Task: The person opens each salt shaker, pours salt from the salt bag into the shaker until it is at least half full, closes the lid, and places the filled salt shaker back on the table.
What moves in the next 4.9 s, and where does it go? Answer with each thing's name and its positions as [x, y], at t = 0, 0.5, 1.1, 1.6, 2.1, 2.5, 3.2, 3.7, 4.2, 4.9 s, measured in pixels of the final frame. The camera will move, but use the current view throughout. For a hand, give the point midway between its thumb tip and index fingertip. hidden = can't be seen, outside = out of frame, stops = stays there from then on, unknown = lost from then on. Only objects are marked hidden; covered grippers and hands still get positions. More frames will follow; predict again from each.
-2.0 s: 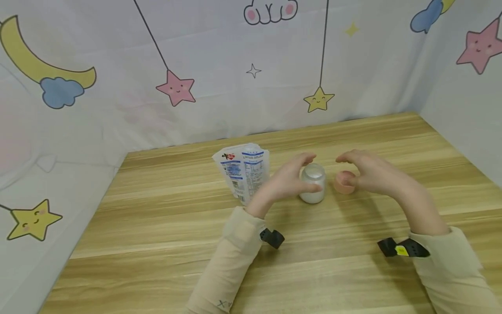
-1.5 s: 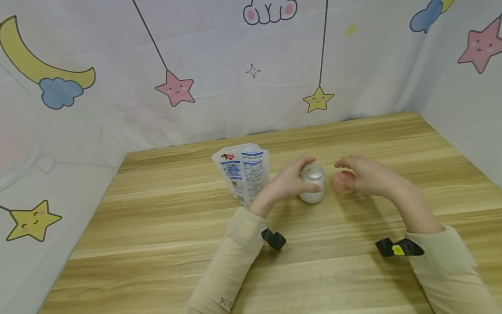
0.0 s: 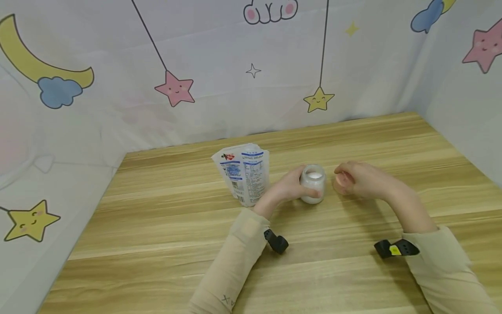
pink salt shaker lid: [343, 182] [343, 182] [345, 182] [342, 178] [342, 173] [339, 166] [335, 159] [325, 163] [314, 168] [313, 169]
right hand: [332, 179] [332, 178] [332, 176] [331, 174] [330, 170] [328, 163] [322, 158] [314, 160] [305, 163] [303, 165]

